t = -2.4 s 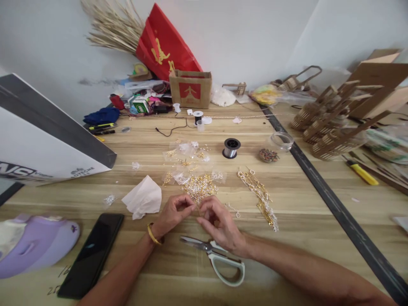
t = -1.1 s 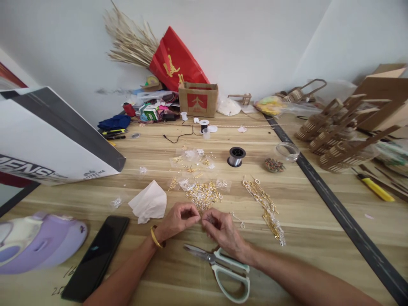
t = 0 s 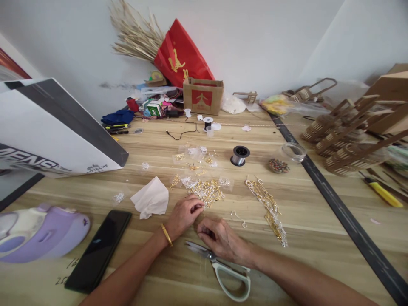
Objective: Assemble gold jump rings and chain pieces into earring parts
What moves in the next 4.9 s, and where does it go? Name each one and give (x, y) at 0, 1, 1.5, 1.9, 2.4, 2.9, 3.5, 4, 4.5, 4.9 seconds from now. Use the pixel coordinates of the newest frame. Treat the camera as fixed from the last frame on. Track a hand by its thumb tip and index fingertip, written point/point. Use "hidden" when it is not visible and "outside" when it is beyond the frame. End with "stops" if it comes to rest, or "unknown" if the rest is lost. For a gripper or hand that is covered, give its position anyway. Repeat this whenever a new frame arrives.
left hand: (201, 208)/(205, 208) (201, 207)/(203, 209) (202, 207)/(204, 210) (198, 207)/(201, 205) (196, 197)/(196, 197) (194, 196)/(195, 197) (194, 202)/(196, 204) (196, 201)/(197, 204) (196, 200)/(197, 202) (197, 201)/(197, 201)

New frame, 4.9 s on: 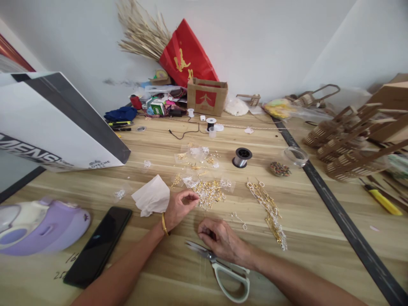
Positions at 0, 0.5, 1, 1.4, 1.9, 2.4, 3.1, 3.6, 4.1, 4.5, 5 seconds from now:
small pearl connector bead: (199, 199) (199, 199) (197, 199) (194, 196) (195, 197) (203, 206) (205, 209) (206, 211) (206, 212) (206, 212) hidden
left hand: (198, 201)/(199, 200) (199, 202)/(199, 200) (198, 200)/(197, 199) (193, 195)/(193, 194) (194, 198)/(194, 195) (204, 208)/(203, 207) (206, 211)/(205, 210) (206, 213)/(207, 213) (206, 213)/(206, 213) stops
right hand: (203, 236)/(201, 240) (203, 235)/(200, 239) (203, 235)/(200, 239) (203, 235)/(200, 239) (203, 232)/(202, 235) (211, 210)/(212, 215) (207, 214)/(210, 220) (207, 216)/(211, 221) (207, 216)/(210, 221) (207, 216)/(210, 221) (206, 216)/(210, 215)

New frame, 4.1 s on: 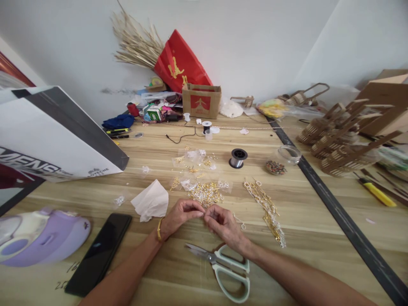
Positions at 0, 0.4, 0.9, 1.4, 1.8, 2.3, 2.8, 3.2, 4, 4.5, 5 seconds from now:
short gold and pearl chain piece: (241, 223) (241, 223) (241, 223) (241, 223) (241, 223) (241, 223) (241, 223) (241, 223) (241, 223) (237, 222) (230, 220)
left hand: (203, 215)/(204, 215) (204, 216)/(204, 216) (204, 218)/(204, 217) (203, 218)/(203, 218) (204, 217)/(204, 219) (205, 216)/(202, 220) (205, 212)/(201, 219) (204, 212)/(201, 218) (194, 202)/(192, 209) (194, 203)/(193, 209) (190, 199)/(189, 206)
right hand: (204, 217)/(208, 222) (204, 217)/(208, 223) (204, 218)/(207, 216) (202, 219)/(207, 218) (203, 219)/(207, 219) (203, 219)/(207, 219) (204, 217)/(207, 216) (216, 202)/(215, 204) (238, 208)/(238, 213) (233, 211)/(236, 215) (234, 208)/(235, 212)

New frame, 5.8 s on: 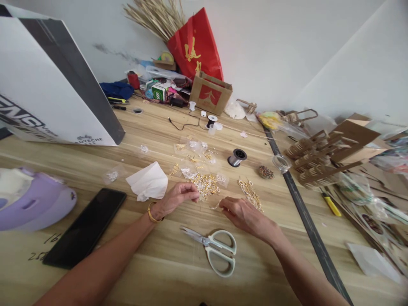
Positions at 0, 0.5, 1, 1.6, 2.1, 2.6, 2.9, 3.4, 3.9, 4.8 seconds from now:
short gold and pearl chain piece: (215, 207) (216, 210) (216, 211) (216, 211) (216, 211) (217, 212) (216, 212) (217, 213) stops
thin clear beading line: (209, 202) (209, 216) (209, 220) (209, 219) (210, 220) (210, 219) (210, 218) (213, 214) (213, 215) (216, 215)
left hand: (201, 195)/(197, 200) (202, 214)/(197, 218) (201, 222)/(197, 224) (202, 221)/(198, 223) (204, 220)/(199, 222) (204, 220)/(198, 221) (203, 219)/(198, 220) (204, 215)/(201, 217) (206, 216)/(203, 217) (207, 217)/(204, 220)
right hand: (225, 209)/(223, 213) (221, 219)/(220, 226) (220, 220)/(219, 224) (220, 220)/(218, 224) (220, 221)/(217, 224) (221, 221)/(216, 223) (221, 221)/(220, 226) (226, 223)/(226, 229) (231, 226)/(228, 229) (230, 219)/(226, 217)

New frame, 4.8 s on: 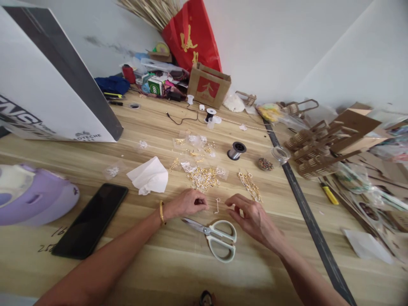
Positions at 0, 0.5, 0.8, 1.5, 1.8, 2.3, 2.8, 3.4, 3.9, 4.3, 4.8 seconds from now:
thin clear beading line: (216, 206) (208, 205) (207, 206) (206, 207) (206, 206) (206, 206) (206, 206) (208, 205) hidden hidden hidden
left hand: (207, 208)/(205, 211) (207, 207)/(206, 209) (207, 207)/(204, 209) (203, 207)/(202, 209) (203, 207)/(202, 210) (203, 206)/(202, 209) (204, 206)/(203, 209) (206, 205)/(205, 207) (201, 182)/(198, 186) stops
right hand: (229, 209)/(226, 208) (206, 210)/(206, 207) (208, 209)/(207, 210) (209, 209)/(206, 211) (209, 209)/(205, 209) (210, 208)/(206, 211) (210, 209)/(206, 211) (212, 207)/(208, 211) (213, 199)/(212, 202) (215, 196)/(213, 199) (214, 196)/(213, 198)

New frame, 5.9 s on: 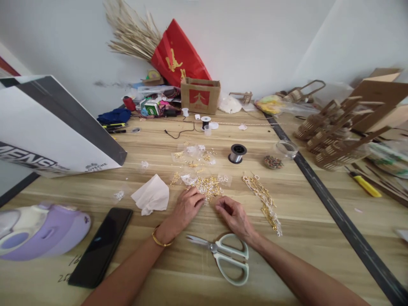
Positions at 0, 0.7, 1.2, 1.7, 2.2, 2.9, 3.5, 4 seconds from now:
small pearl connector bead: hidden (201, 195) (198, 192) (198, 192) (198, 189) (197, 190) (211, 208) (211, 208)
left hand: (204, 201)/(207, 200) (201, 195)/(201, 197) (198, 194)/(198, 194) (198, 195)/(200, 192) (197, 192)/(198, 190) (198, 193)/(196, 190) (211, 209)/(213, 208) (210, 210)/(212, 209)

